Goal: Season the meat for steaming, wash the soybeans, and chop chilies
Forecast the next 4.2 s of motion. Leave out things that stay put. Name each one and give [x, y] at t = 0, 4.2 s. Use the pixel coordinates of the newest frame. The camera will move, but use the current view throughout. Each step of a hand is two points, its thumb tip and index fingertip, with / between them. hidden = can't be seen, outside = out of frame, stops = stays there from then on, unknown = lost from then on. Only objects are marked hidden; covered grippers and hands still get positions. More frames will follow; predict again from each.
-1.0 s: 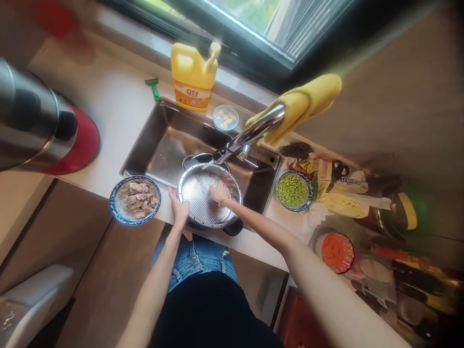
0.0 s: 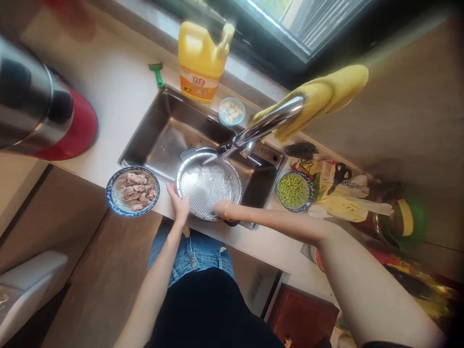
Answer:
perforated steel steamer basket: [209, 188] [162, 181]
left hand: [185, 197]/[166, 183] [67, 180]/outside

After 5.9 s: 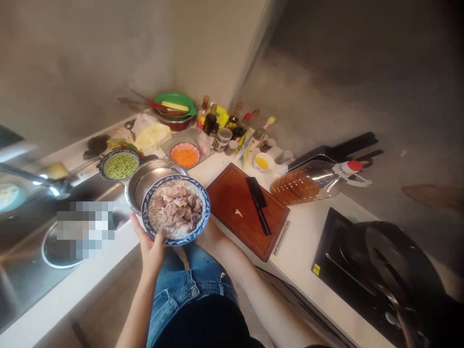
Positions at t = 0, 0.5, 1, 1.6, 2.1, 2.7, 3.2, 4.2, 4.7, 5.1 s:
blue patterned bowl of meat: [175, 210] [212, 185] [216, 178] [227, 176] [228, 177] [229, 179] [224, 174] [218, 174] [219, 183] [219, 183]
white and teal salt bag: [245, 148] [245, 148] [252, 147] [268, 178] [252, 187] [249, 175] [254, 187] [264, 170] [250, 148] [254, 151]
left hand: [161, 228]/[130, 215] [199, 191]/[181, 177] [206, 183]/[188, 174] [219, 183]/[203, 173] [222, 184]/[206, 173] [222, 185]/[206, 173] [218, 181]/[200, 172] [211, 180]/[194, 171] [213, 186]/[194, 181] unknown

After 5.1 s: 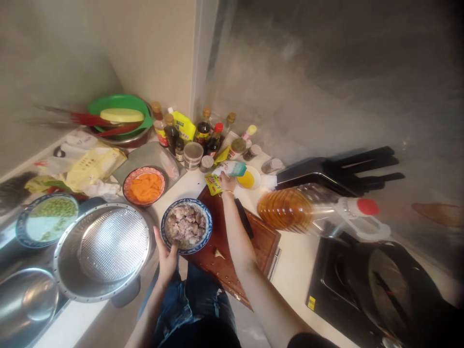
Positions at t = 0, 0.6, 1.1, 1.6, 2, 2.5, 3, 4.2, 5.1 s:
yellow seasoning packet: [215, 183] [218, 181] [219, 221] [208, 237] [211, 242] [211, 239] [203, 239] [202, 228] [203, 239]
right hand: [221, 172]/[221, 173] [227, 185]/[224, 184] [235, 226]/[235, 225] [225, 238]/[227, 236] [226, 241]/[228, 239] [228, 240]/[227, 237] [221, 240]/[222, 237] [216, 223]/[227, 226] [215, 232]/[225, 238]

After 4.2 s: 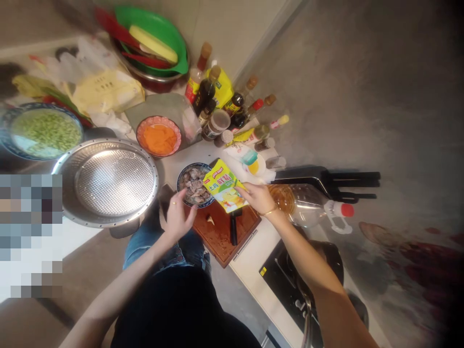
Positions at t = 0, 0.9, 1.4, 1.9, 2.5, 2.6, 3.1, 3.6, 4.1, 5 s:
yellow seasoning packet: [226, 187] [223, 197] [221, 200] [222, 205] [221, 208] [220, 207] [219, 201] [219, 204] [214, 207] [217, 212]
left hand: [197, 204]/[186, 187] [220, 210]/[214, 201] [214, 208]/[210, 199] [216, 213]/[215, 204] [212, 213]/[210, 202] [210, 210]/[208, 201] [206, 197]/[207, 193] [206, 197]/[207, 194] [204, 195]/[204, 193] [206, 198]/[196, 190]
right hand: [235, 188]/[238, 195] [231, 195]/[234, 203] [227, 199]/[230, 206] [229, 204]/[233, 212] [229, 208]/[231, 216] [227, 207]/[229, 215] [225, 203]/[228, 212] [227, 207]/[226, 212] [221, 209]/[224, 218] [226, 219]/[225, 223]

